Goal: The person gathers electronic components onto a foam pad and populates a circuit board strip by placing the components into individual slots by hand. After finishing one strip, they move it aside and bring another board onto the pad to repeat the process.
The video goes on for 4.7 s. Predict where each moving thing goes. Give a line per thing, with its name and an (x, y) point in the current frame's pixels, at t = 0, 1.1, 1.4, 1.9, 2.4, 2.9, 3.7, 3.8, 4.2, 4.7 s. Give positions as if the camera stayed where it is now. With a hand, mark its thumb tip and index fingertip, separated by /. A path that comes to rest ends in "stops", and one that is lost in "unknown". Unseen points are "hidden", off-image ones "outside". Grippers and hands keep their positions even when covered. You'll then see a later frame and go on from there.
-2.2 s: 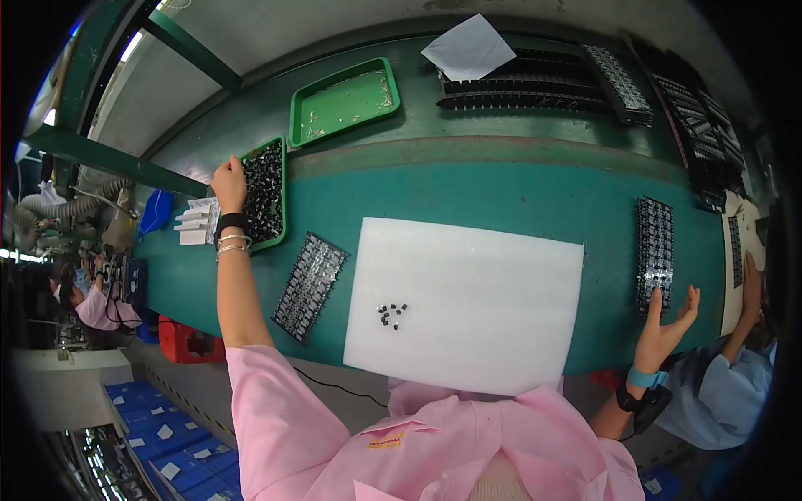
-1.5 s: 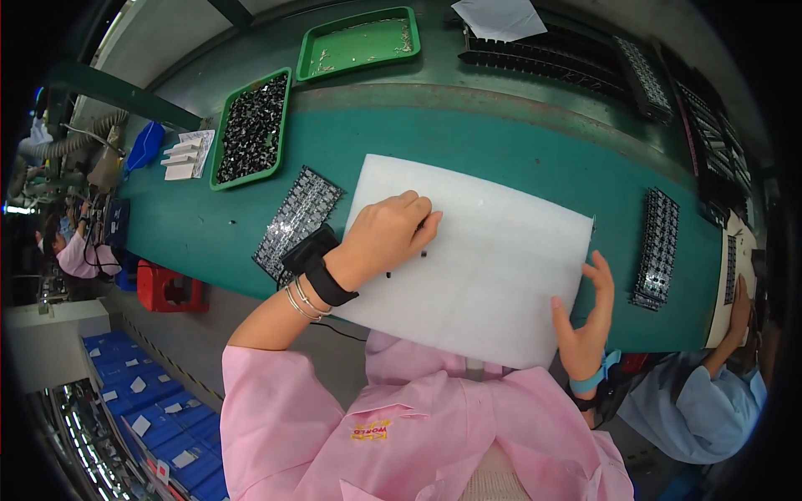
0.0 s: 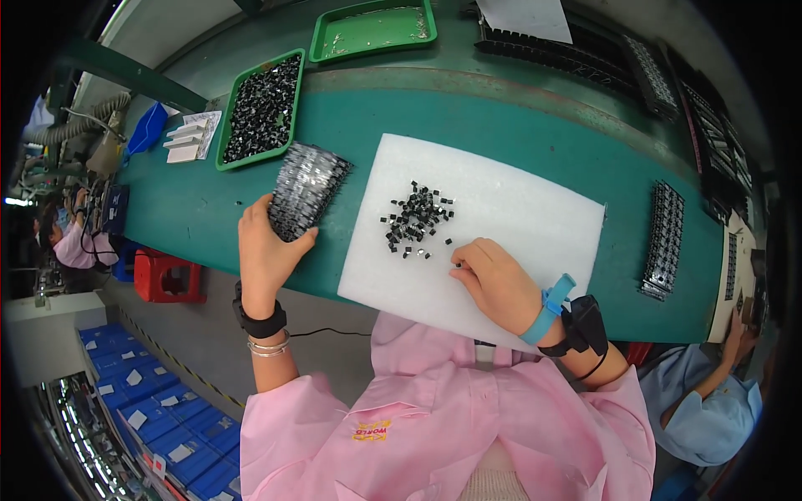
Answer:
black circuit board strip: (305, 190) (528, 277) stops
small black capacitor: (459, 264) (566, 257) (576, 264) (571, 276) (568, 286) (565, 289) (560, 235) (553, 228) stops
left hand: (306, 230)/(268, 191) (449, 277)/(445, 251) (436, 255)/(440, 238) (441, 255)/(436, 250) (439, 251)/(435, 242) (443, 253)/(444, 244) (433, 247)/(426, 246) (434, 250)/(427, 246) (434, 256)/(429, 247) (431, 258)/(427, 246)
right hand: (455, 273)/(456, 261) (576, 267)/(575, 256) (583, 271)/(583, 263) (585, 282)/(589, 269) (566, 292)/(572, 279) (568, 297)/(574, 287) (569, 245)/(571, 237) (560, 236)/(562, 228) unknown

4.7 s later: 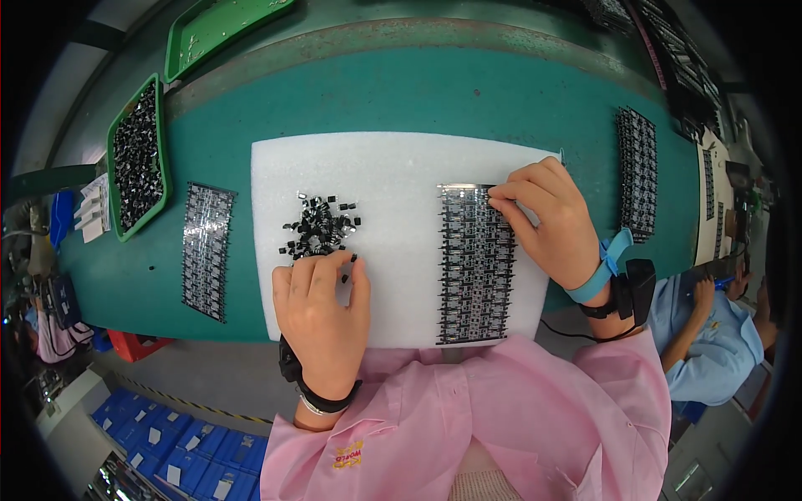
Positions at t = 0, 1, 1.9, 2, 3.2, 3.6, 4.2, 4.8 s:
small black capacitor: (353, 258) (334, 260) (461, 198) (462, 198) (462, 198) (461, 200) hidden hidden
left hand: (354, 267)/(344, 258) (328, 270)/(326, 262) (451, 206)/(453, 198) (451, 205)/(453, 198) (451, 205)/(454, 196) (451, 206)/(454, 197) (333, 285)/(320, 279) (330, 286)/(317, 275)
right hand: (501, 203)/(499, 190) (506, 266)/(517, 245) stops

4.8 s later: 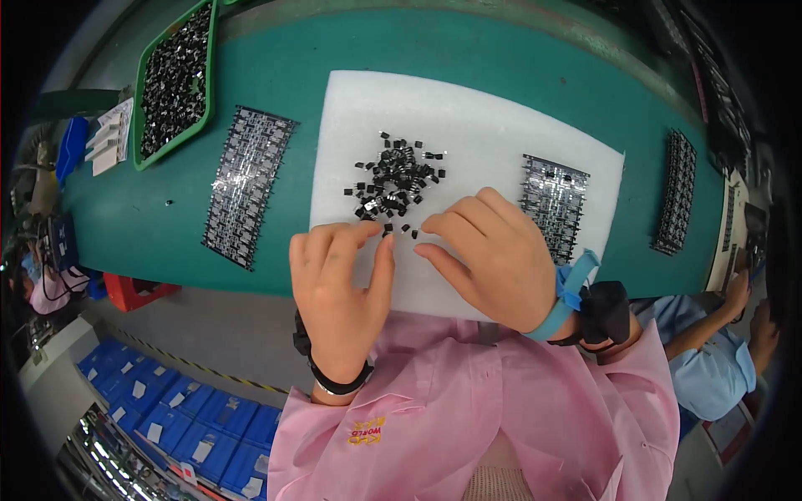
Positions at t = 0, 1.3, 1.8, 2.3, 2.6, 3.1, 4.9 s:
small black capacitor: (414, 234) (549, 220) (571, 197) (562, 196) (559, 196) (561, 193) hidden
small black capacitor: (405, 228) hidden (450, 226) (449, 225) (447, 225) (473, 218) (553, 184)
left hand: (385, 243)/(376, 228) (404, 249)/(421, 232) (417, 238)/(431, 223) (423, 238)/(429, 223) (420, 236)/(428, 221) (439, 229)/(450, 213) (513, 200)/(531, 185)
right hand: (434, 247)/(437, 231) (551, 231)/(560, 220) (573, 205)/(580, 196) (564, 204)/(570, 195) (565, 204)/(568, 193) (582, 214)/(591, 196) (572, 235)/(584, 224)

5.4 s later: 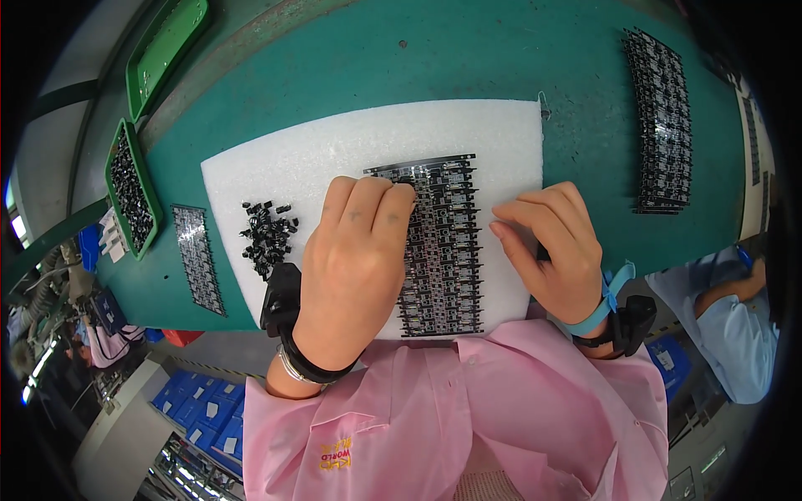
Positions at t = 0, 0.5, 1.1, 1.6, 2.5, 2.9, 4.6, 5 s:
small black capacitor: hidden hidden hidden hidden (339, 266) (334, 267) (460, 212) hidden
small black capacitor: hidden hidden hidden (288, 275) (314, 289) (315, 284) (379, 256) (413, 222)
left hand: (383, 229)/(404, 191) (392, 226)/(404, 191) (389, 226)/(395, 198) (295, 284)/(277, 276) (314, 294)/(300, 289) (315, 293)/(304, 285) (369, 264)/(364, 250) (400, 234)/(401, 219)
right hand: (501, 223)/(505, 211) (500, 224)/(503, 212) (500, 223)/(502, 209) (430, 236)/(404, 219) (367, 271)/(339, 269) (348, 271)/(331, 264) (474, 218)/(471, 199) (509, 214)/(509, 202)

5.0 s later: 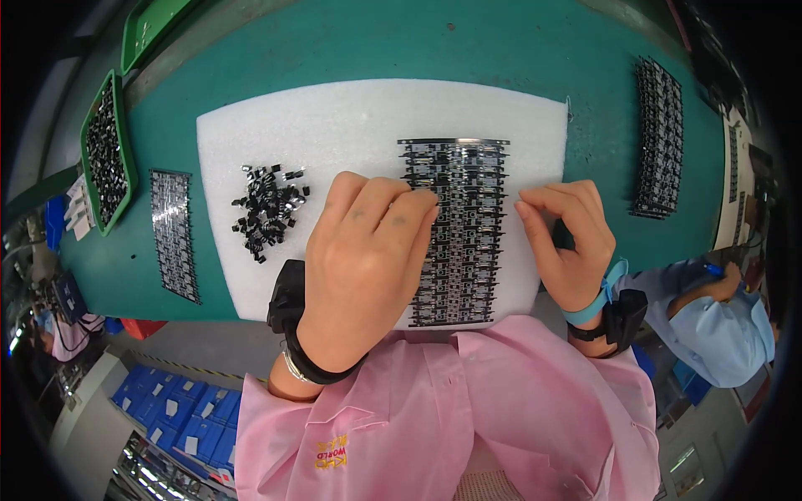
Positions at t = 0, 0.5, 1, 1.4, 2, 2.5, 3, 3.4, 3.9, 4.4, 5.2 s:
small black capacitor: hidden hidden hidden hidden (312, 186) (331, 185) (320, 202) (394, 202) (527, 202) (522, 202) (512, 208)
small black capacitor: hidden hidden hidden hidden hidden (324, 195) (350, 256) (350, 248) (350, 238) (351, 227) (350, 221)
left hand: (420, 215)/(428, 197) (425, 211)/(433, 192) (415, 221)/(437, 193) (419, 219)/(435, 189) (288, 234)/(276, 222) (313, 212)/(308, 196) (345, 264)/(336, 254) (338, 263)/(326, 245) (329, 251)/(330, 237) (346, 239)/(349, 216) (341, 236)/(334, 225)

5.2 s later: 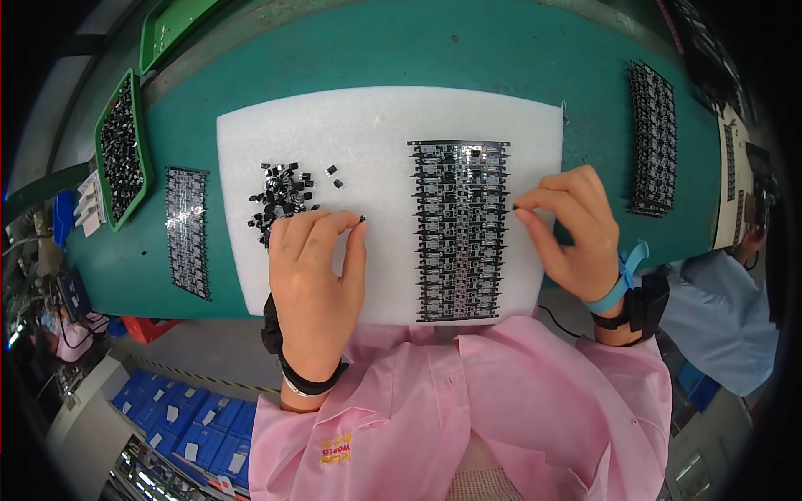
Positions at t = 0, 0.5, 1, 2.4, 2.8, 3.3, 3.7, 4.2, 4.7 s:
small black capacitor: (515, 207) (476, 213) (476, 212) hidden hidden hidden hidden hidden hidden
small black capacitor: (362, 219) (370, 224) (371, 226) (447, 217) (449, 212) (448, 212) hidden hidden hidden
left hand: (353, 233)/(347, 222) (361, 237)/(356, 224) (361, 237)/(357, 227) (433, 226)/(441, 212) (428, 240)/(444, 210) (425, 235)/(443, 212) (397, 238)/(406, 211) (329, 206)/(320, 189) (334, 194)/(340, 171)
right hand: (525, 211)/(529, 199) (489, 220)/(489, 207) (492, 219)/(488, 205) unknown

